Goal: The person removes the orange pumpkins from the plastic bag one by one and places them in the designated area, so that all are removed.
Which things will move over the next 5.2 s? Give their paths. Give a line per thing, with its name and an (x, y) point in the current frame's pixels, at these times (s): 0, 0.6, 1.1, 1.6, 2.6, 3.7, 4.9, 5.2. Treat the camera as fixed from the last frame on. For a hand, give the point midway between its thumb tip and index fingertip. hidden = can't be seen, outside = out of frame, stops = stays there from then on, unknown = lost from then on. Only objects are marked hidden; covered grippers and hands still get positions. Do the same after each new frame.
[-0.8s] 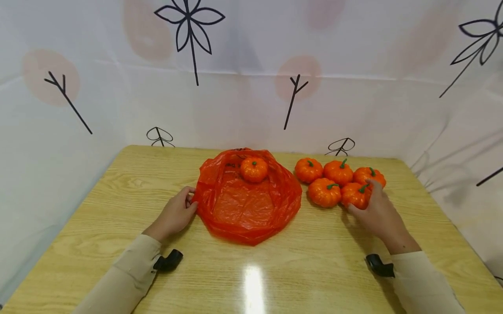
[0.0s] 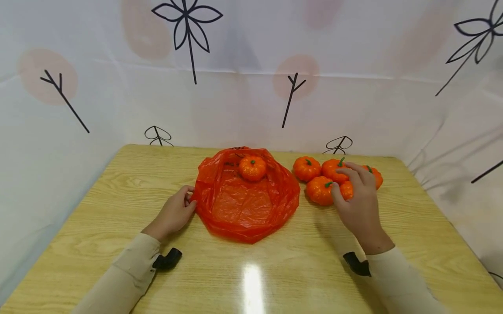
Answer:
small orange pumpkin: (252, 168) (252, 168) (252, 168) (252, 168) (252, 168) (248, 169) (243, 185) (243, 187)
right hand: (345, 180) (314, 178) (290, 174) (267, 177) (248, 172) (255, 173) (247, 188) (247, 189)

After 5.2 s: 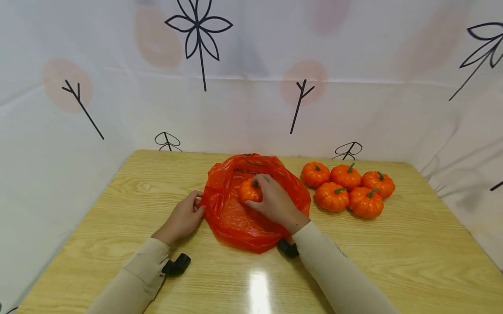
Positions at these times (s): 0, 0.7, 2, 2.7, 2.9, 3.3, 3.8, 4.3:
small orange pumpkin: (251, 192) (260, 195) (286, 211) (300, 216) (303, 217) (307, 217) (316, 220) (325, 222)
right hand: (255, 195) (264, 198) (291, 214) (306, 220) (310, 220) (313, 220) (321, 222) (330, 222)

